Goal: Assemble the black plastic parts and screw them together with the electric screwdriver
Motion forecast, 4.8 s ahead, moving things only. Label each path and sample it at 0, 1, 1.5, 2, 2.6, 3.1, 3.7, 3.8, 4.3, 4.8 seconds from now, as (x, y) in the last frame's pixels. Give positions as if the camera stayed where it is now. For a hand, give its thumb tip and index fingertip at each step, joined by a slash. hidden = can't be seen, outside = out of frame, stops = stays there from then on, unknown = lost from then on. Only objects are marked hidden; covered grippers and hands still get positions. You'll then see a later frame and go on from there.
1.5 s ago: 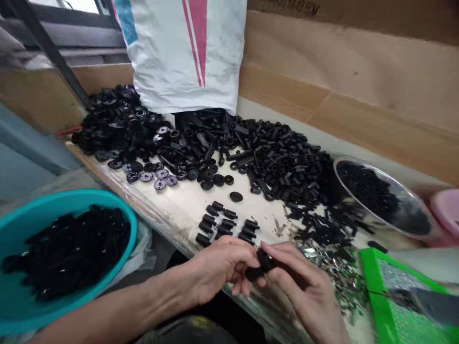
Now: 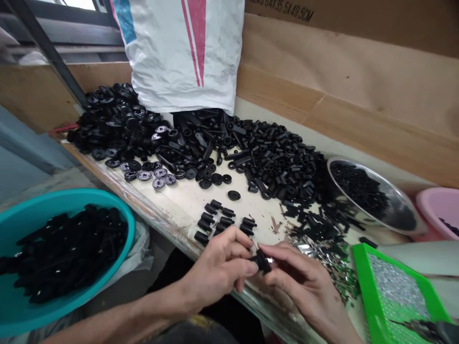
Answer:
black oval plastic base plate: (263, 261) (266, 259) (265, 255) (269, 268) (269, 263) (270, 253) (271, 264) (271, 259) (274, 255) (276, 260)
black plastic cylinder with peg: (255, 261) (254, 260) (253, 258) (260, 271) (259, 267) (255, 255) (258, 267) (259, 262) (261, 256) (258, 259)
flat silver metal strip: (270, 260) (274, 259) hidden hidden hidden (277, 254) (280, 259) (280, 260) (283, 260) (286, 261)
left hand: (258, 266)/(253, 252) (269, 273)/(261, 255) (258, 265)/(256, 260) (261, 270)/(257, 264) (259, 265)/(260, 259) (255, 266)/(259, 259) (258, 262)/(263, 259) (260, 254)/(262, 254) (264, 254)/(264, 255) (259, 247)/(261, 266)
right hand: (265, 272)/(260, 250) (267, 269)/(263, 251) (266, 264)/(263, 249) (273, 277)/(264, 252) (273, 274)/(264, 253) (271, 264)/(268, 244) (276, 274)/(268, 253) (274, 269)/(268, 247) (275, 265)/(271, 246) (277, 270)/(273, 250)

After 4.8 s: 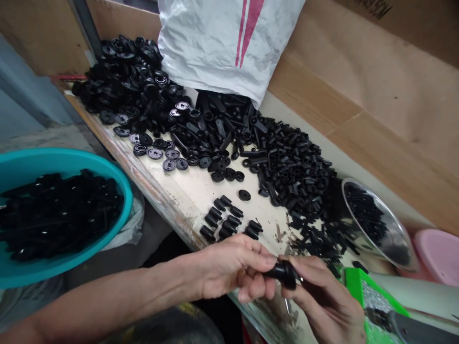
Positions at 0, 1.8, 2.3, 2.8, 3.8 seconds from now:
black oval plastic base plate: (289, 275) hidden (328, 249) (366, 267) (335, 313)
black plastic cylinder with peg: (275, 272) hidden (315, 242) (355, 251) (319, 299)
black plastic lever handle: hidden hidden (267, 158) (375, 333) (304, 299)
left hand: (277, 261)/(277, 281) (285, 188)/(283, 185) (280, 155)/(275, 154) outside (315, 324)/(315, 287)

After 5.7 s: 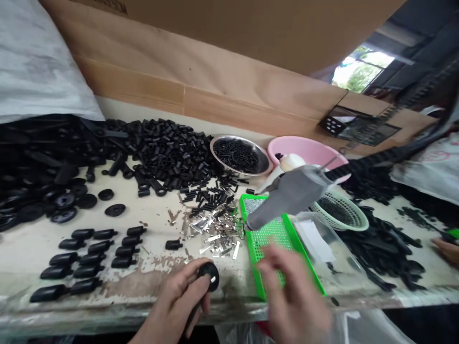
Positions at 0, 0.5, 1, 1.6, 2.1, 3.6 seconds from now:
black oval plastic base plate: (210, 276) (241, 270) stops
black plastic lever handle: (194, 312) (228, 292) (228, 290) (228, 294) (230, 288) (231, 284)
gray electric screwdriver: (293, 194) (324, 209) (306, 210) (309, 208) (307, 218) (300, 201)
left hand: (212, 272)/(215, 266) (246, 267)/(245, 278) (246, 264)/(243, 279) (246, 264)/(243, 278) (244, 265)/(247, 274) (247, 262)/(241, 279)
right hand: (257, 257)/(264, 233) (280, 214)/(282, 206) (271, 213)/(273, 206) (273, 213)/(276, 205) (270, 229)/(266, 214) (270, 208)/(269, 201)

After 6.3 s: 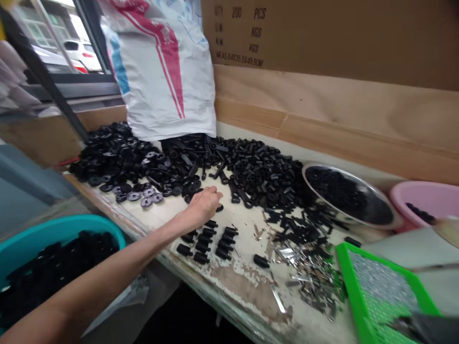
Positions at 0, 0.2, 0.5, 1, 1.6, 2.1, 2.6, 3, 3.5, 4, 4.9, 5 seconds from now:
black oval plastic base plate: (218, 207) (219, 201) (239, 224) (262, 282) (268, 296) (275, 306) (275, 312) (276, 315) (274, 320) (278, 316) (279, 324) (277, 322)
flat silver metal strip: (279, 301) (279, 301) (279, 301) (275, 277) (289, 292) (288, 301) hidden hidden hidden (287, 317) (289, 324) (287, 323)

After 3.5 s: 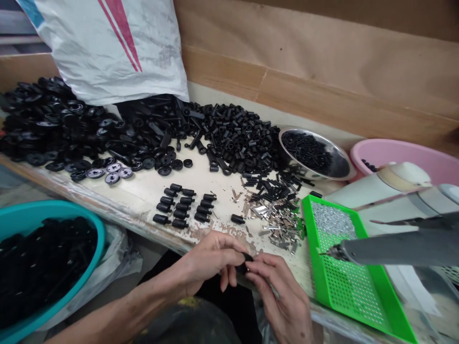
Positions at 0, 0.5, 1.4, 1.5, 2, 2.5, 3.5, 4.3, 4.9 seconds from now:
black oval plastic base plate: (245, 264) (248, 262) (249, 270) (247, 268) (249, 266) (256, 261) (261, 251) (267, 247) (260, 249)
black plastic cylinder with peg: (237, 220) (237, 220) (237, 220) (237, 220) (237, 220) (237, 220) (254, 238) (244, 248) (236, 253)
flat silver metal strip: hidden (255, 259) (256, 264) (254, 263) (261, 264) (268, 261) (275, 247) (269, 238) (256, 238)
left hand: (248, 258)/(253, 260) (254, 251)/(257, 255) (250, 262)/(253, 260) (252, 261)/(253, 259) (259, 265)/(259, 256) (252, 249)/(254, 236) (257, 243)/(261, 241) (244, 246)/(251, 246) (240, 248)/(245, 250)
right hand: (257, 272)/(247, 268) (262, 260)/(255, 259) (261, 267)/(255, 262) (258, 269)/(252, 264) (266, 268)/(260, 264) (273, 266)/(269, 262) (276, 251)/(277, 248) (271, 243)/(272, 240) (259, 241)/(257, 239)

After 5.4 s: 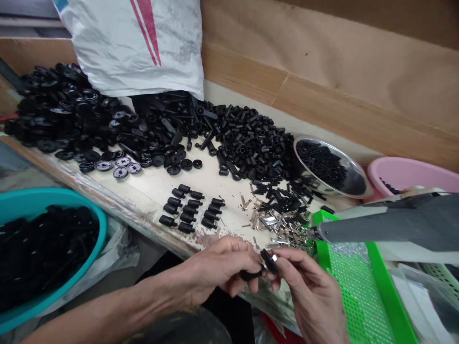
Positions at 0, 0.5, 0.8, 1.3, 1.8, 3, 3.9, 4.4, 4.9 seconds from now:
black oval plastic base plate: (269, 262) (275, 267) (277, 265) (275, 267) (273, 273) (271, 258) (262, 256) (261, 242) (264, 242)
black plastic cylinder with peg: (250, 273) (255, 275) (261, 277) (258, 275) (256, 277) (259, 255) (251, 254) (250, 244) (253, 244)
flat silver metal strip: (275, 258) (281, 264) (283, 262) (284, 262) (285, 270) hidden hidden hidden hidden
left hand: (261, 267)/(264, 279) (263, 268)/(268, 276) (270, 271)/(273, 278) (270, 271)/(271, 275) (268, 276)/(266, 279) (262, 265)/(267, 246) (253, 269)/(261, 274) (250, 254)/(255, 247) (262, 256)/(262, 247)
right hand: (278, 261)/(275, 255) (278, 279)/(282, 253) (280, 274)/(281, 255) (278, 277)/(279, 256) (275, 281)/(269, 263) (271, 263)/(270, 248) (258, 264)/(261, 251) (258, 246)/(258, 238) (260, 246)/(261, 241)

